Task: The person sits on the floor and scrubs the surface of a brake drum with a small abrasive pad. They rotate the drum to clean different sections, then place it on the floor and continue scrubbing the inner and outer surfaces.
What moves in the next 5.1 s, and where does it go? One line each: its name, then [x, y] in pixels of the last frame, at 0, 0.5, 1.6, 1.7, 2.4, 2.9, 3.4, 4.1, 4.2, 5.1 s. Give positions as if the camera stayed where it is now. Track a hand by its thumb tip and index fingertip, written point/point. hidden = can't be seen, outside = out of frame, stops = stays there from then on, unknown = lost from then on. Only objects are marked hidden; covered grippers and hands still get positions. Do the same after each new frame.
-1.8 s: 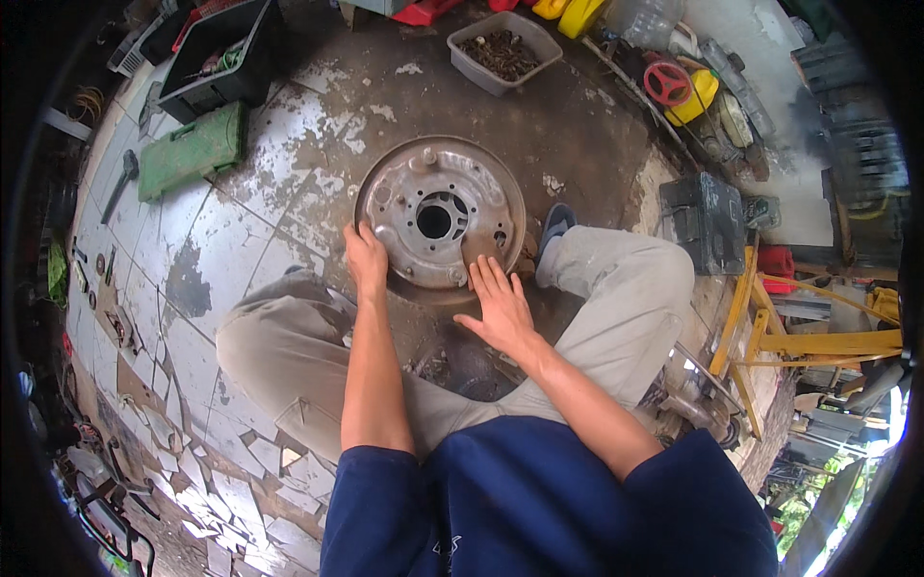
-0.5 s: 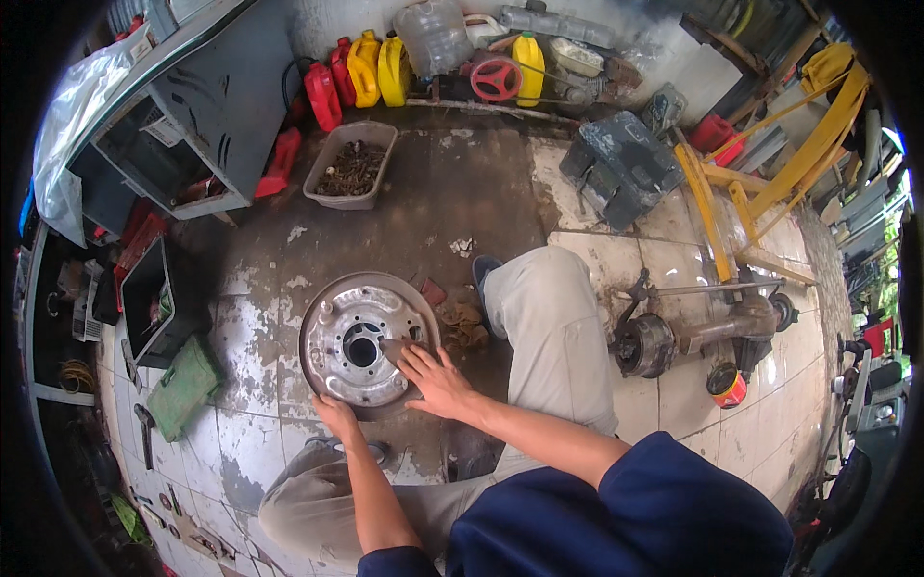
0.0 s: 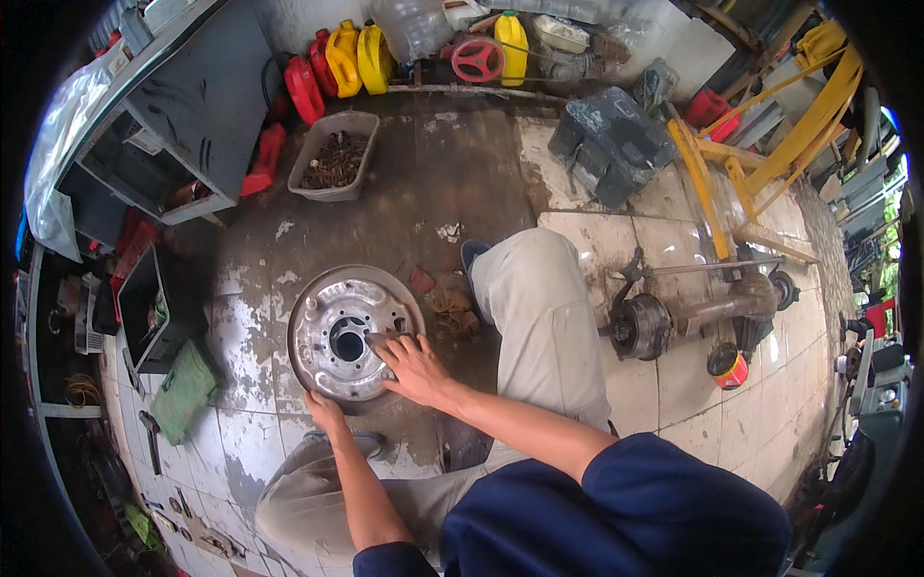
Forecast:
small brown abrasive pad: [380, 342] [379, 344] [371, 361] [368, 345] [374, 356] [364, 359] [364, 361] [371, 352] [373, 358] [390, 350]
left hand: [312, 389]/[306, 388] [319, 387]/[309, 384] [341, 360]/[331, 342] [354, 369]/[341, 342] [369, 375]/[371, 366] [354, 376]/[361, 360] [351, 375]/[359, 358] [295, 354]/[288, 336] [286, 346]/[278, 328] [331, 354]/[332, 345]
right hand: [385, 385]/[382, 350] [381, 369]/[387, 352] [388, 362]/[384, 356] [385, 354]/[384, 347] [388, 371]/[370, 354] [384, 366]/[371, 355] [382, 367]/[369, 350] [380, 372]/[367, 357] [387, 372]/[374, 357] [399, 364]/[388, 350]

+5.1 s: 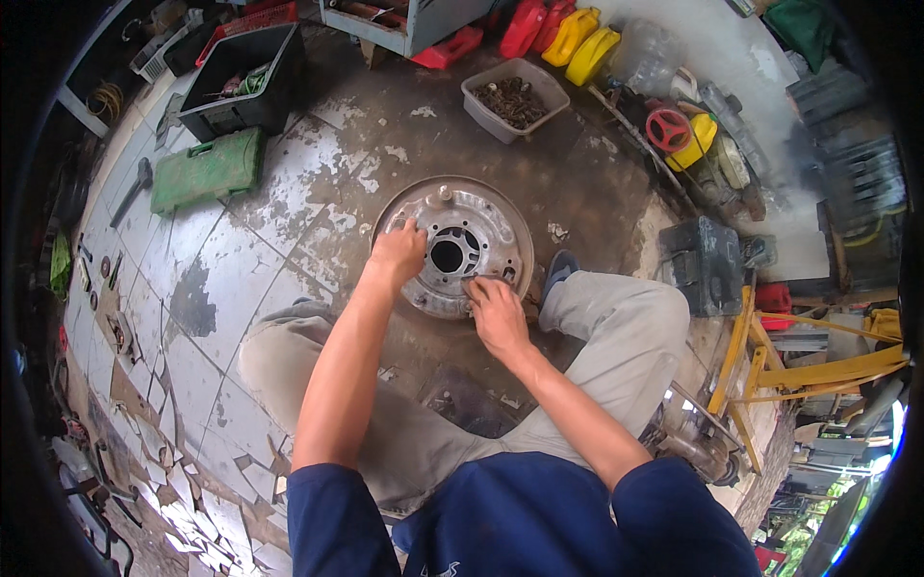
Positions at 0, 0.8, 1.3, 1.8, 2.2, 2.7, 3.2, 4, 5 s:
small brown abrasive pad: [474, 287] [472, 293] [471, 301] [470, 302] [483, 299] [496, 285] [510, 289] [495, 302] [487, 268]
left hand: [414, 248]/[417, 242] [410, 249]/[415, 230] [402, 246]/[411, 221] [402, 251]/[413, 224] [411, 252]/[411, 228] [414, 252]/[414, 224] [424, 262]/[425, 259] [464, 310]/[456, 270] [436, 336]/[429, 301]
right hand: [473, 304]/[470, 286] [475, 312]/[475, 290] [468, 325]/[467, 297] [468, 329]/[466, 299] [484, 315]/[483, 292] [499, 312]/[493, 281] [516, 314]/[508, 284] [493, 326]/[487, 298] [483, 285]/[485, 262]

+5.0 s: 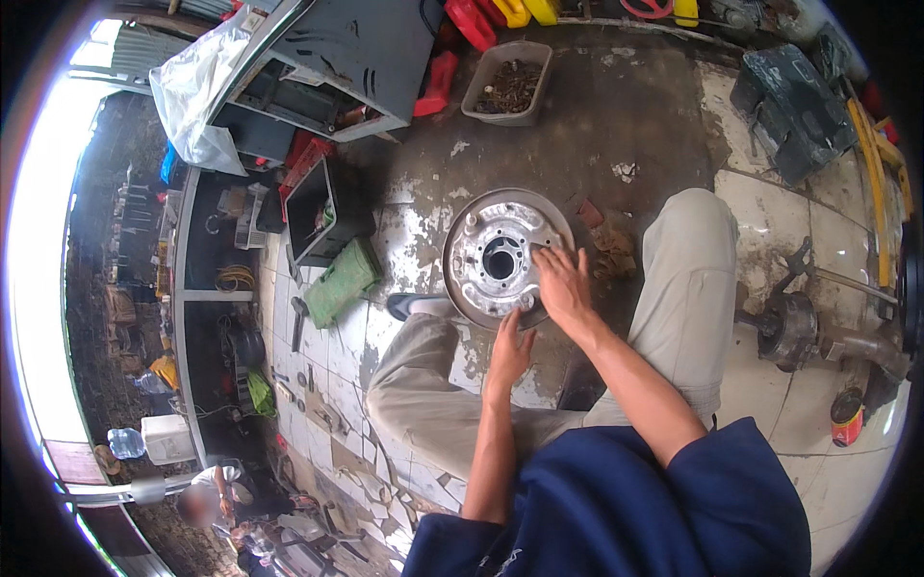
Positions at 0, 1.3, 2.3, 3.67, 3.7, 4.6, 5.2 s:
small brown abrasive pad: [541, 254] [470, 287] [463, 272] [458, 275] stops
left hand: [531, 328]/[515, 302] [480, 299]/[477, 282] [477, 282]/[468, 267] [474, 281]/[466, 266] stops
right hand: [544, 270]/[538, 250] [534, 325]/[527, 288] [534, 326]/[525, 289] unknown

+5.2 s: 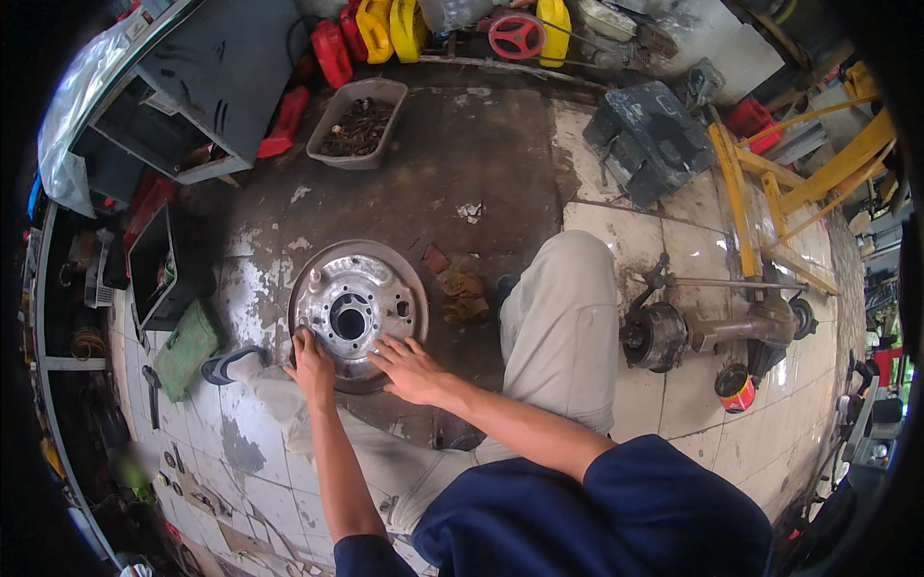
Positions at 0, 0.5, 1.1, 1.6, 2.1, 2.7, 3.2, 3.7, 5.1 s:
small brown abrasive pad: [302, 340] [303, 333] [313, 370] [308, 339] [305, 335] [305, 337] [307, 340] [315, 347] [316, 348]
left hand: [316, 343]/[305, 330] [318, 341]/[305, 324] [317, 369]/[312, 356] [324, 345]/[312, 324] [321, 343]/[311, 323] [322, 341]/[312, 321] [326, 349]/[315, 326] [332, 355]/[323, 334] [351, 356]/[324, 333]

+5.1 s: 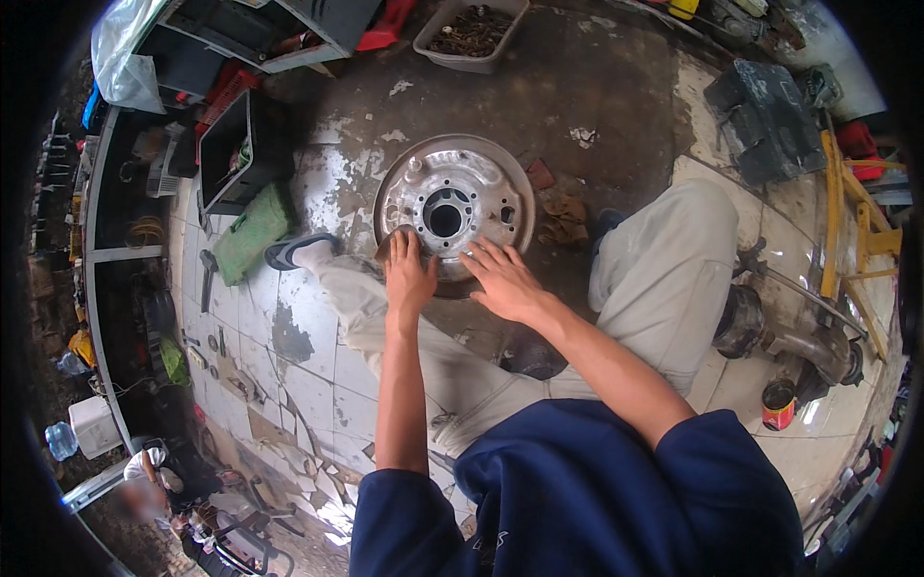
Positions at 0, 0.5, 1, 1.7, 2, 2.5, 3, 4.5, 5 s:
small brown abrasive pad: [397, 242] [389, 227] [388, 208] [390, 213] [387, 212] [388, 207] [393, 216] [384, 207] [385, 206]
left hand: [433, 256]/[410, 228] [411, 236]/[394, 212] [388, 214]/[383, 197] [416, 228]/[390, 210] [419, 229]/[390, 210] [424, 224]/[392, 207] [424, 238]/[400, 220] [407, 234]/[392, 217] [397, 224]/[389, 218]

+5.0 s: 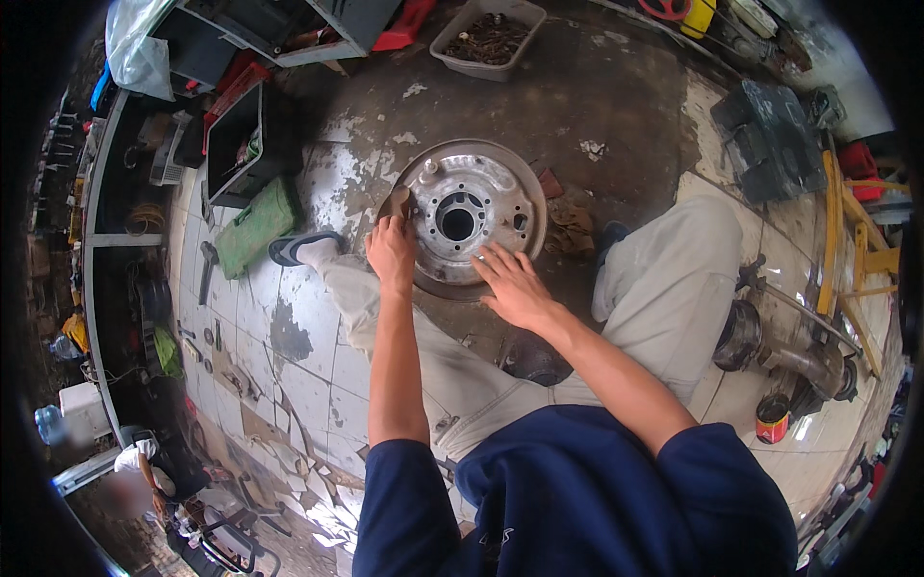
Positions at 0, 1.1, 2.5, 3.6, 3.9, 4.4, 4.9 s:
small brown abrasive pad: [397, 206] [496, 248] [502, 234] [499, 237] [499, 231] [495, 236] [495, 240]
left hand: [409, 225]/[400, 219] [465, 266]/[463, 253] [425, 273]/[422, 278] [430, 283]/[437, 279] [435, 283]/[441, 285] [424, 280]/[428, 281] [425, 278]/[429, 280]
right hand: [484, 299]/[475, 257] [503, 243]/[497, 227] [504, 251]/[488, 236] [505, 255]/[489, 234] [508, 249]/[497, 226] [505, 254]/[493, 232] [509, 256]/[489, 241]

